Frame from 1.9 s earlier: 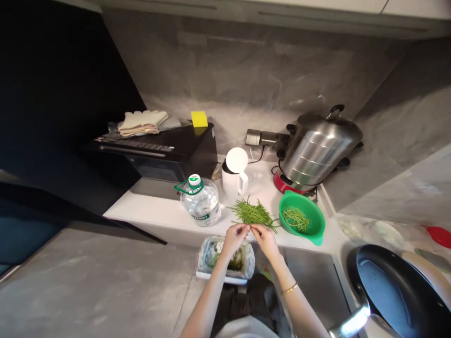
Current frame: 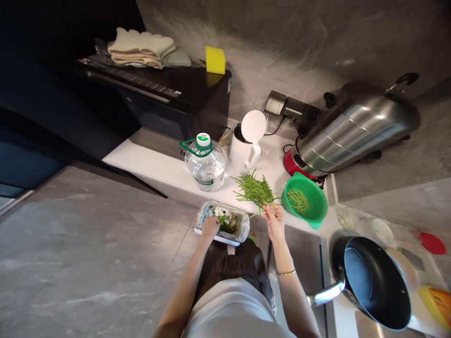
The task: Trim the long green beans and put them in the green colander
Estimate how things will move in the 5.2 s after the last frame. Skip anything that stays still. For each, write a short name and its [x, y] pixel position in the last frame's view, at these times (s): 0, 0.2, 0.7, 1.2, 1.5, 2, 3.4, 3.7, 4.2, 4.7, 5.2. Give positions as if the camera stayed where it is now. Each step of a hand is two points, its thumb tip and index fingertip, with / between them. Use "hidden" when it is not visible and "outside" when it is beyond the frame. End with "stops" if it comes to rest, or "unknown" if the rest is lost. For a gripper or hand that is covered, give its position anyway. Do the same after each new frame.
long green bean: [261, 210] [252, 213] [244, 219] [246, 215] [265, 212] [261, 210] [257, 214] [259, 214] [245, 216] [242, 218] [269, 211]
left hand: [218, 223]/[221, 224] [226, 218]/[228, 217] [244, 218]/[241, 222] [244, 215]/[242, 220] [235, 218]/[231, 223] [226, 217]/[226, 219] [224, 215]/[224, 218] unknown
right hand: [269, 207]/[270, 206] [253, 214]/[254, 214] [247, 222]/[242, 221] [246, 217]/[246, 214] [271, 210]/[271, 207] [266, 212]/[267, 208] [262, 216]/[263, 214] [268, 215]/[267, 212] [248, 219]/[246, 216] [244, 222]/[241, 218] [276, 213]/[276, 210]

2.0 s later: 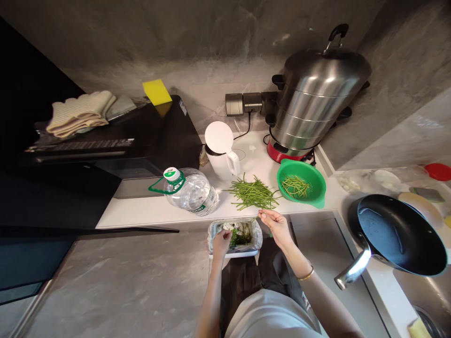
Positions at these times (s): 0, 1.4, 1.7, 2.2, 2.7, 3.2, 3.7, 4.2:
long green bean: [258, 216] [253, 223] [256, 222] [246, 226] [244, 230] [265, 213] [269, 212] [258, 220]
right hand: [263, 217]/[263, 211] [259, 223]/[260, 220] [264, 220]/[263, 216] [250, 229]/[247, 226] [247, 233]/[243, 231] [272, 213]/[272, 209] [276, 210]/[277, 207] [263, 220]/[263, 218]

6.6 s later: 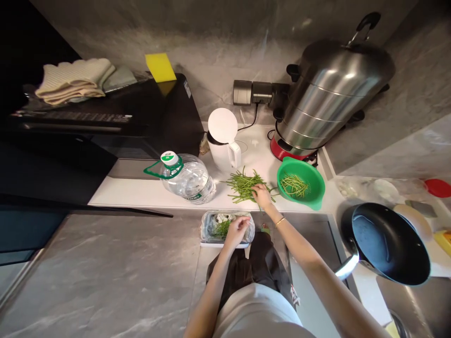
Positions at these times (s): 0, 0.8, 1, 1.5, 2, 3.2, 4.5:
long green bean: hidden [245, 194] [242, 202] [240, 215] [241, 219] stops
left hand: [249, 221]/[251, 220] [240, 201]/[239, 197] [239, 202]/[241, 200] [238, 217]/[241, 217] [240, 220]/[239, 225] [240, 226]/[241, 230] [239, 223]/[241, 222]
right hand: [254, 192]/[251, 189] [249, 194]/[245, 192] [245, 205]/[242, 203] [243, 218]/[239, 216] [244, 224]/[239, 223] [246, 229]/[241, 227] [245, 224]/[242, 225]

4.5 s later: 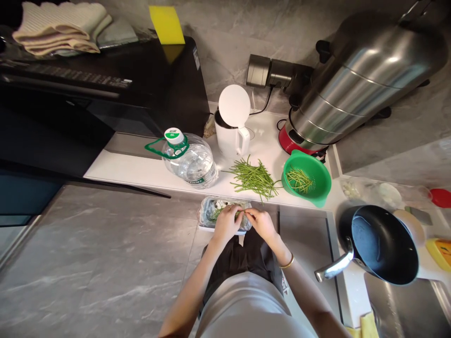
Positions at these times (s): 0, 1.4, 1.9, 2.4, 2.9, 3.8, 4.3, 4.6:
long green bean: [244, 211] [252, 206] [246, 213] [249, 210] [256, 206] [244, 210] [258, 203] [253, 205]
left hand: [242, 212]/[243, 211] [235, 211]/[238, 209] [246, 213]/[246, 215] [241, 211]/[243, 213] [224, 215]/[227, 214] [244, 212]/[245, 212] [223, 214]/[224, 215] [230, 211]/[233, 209]
right hand: [247, 214]/[243, 214] [256, 207]/[256, 205] [250, 216]/[244, 213] [256, 209]/[253, 205] [263, 203]/[263, 199] [249, 216]/[244, 211] [270, 201]/[270, 199] [259, 207]/[260, 204]

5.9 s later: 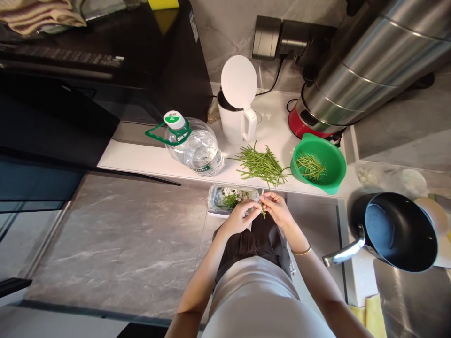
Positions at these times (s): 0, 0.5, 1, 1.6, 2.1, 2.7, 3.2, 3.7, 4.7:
long green bean: [262, 207] [267, 218] [298, 166] hidden hidden hidden hidden hidden hidden
long green bean: hidden hidden hidden hidden [253, 164] [251, 189] [248, 204] [251, 202] [255, 195]
left hand: [260, 209]/[262, 213] [227, 186]/[228, 186] [242, 204]/[245, 200] [252, 195]/[256, 194] [250, 187]/[253, 187] [249, 189]/[252, 188] [248, 190]/[251, 188] [247, 196]/[252, 194] [238, 200]/[241, 198]
right hand: [262, 198]/[263, 198] [263, 207]/[262, 207] [296, 166]/[296, 159] [258, 162]/[256, 163] [253, 163]/[253, 164] [254, 192]/[249, 193] [251, 191]/[249, 190] [255, 195]/[254, 194] [259, 196]/[259, 194]

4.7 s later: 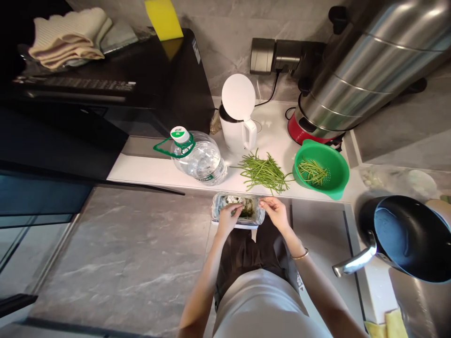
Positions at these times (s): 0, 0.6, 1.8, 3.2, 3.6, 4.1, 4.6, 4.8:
long green bean: [258, 203] [255, 206] [261, 202] [267, 202] [257, 209] [257, 209] [271, 201] [271, 200]
left hand: [242, 208]/[244, 206] [253, 209]/[254, 209] [238, 206]/[241, 204] [234, 211]/[238, 210] [251, 206]/[253, 205] [255, 210]/[257, 210] [233, 211]/[235, 210] [236, 210]/[240, 208]
right hand: [262, 203]/[263, 201] [259, 209]/[254, 207] [264, 204]/[265, 201] [275, 200]/[275, 195] [261, 208]/[263, 207] [259, 212]/[256, 210] [284, 196]/[283, 197] [285, 195]/[283, 196]

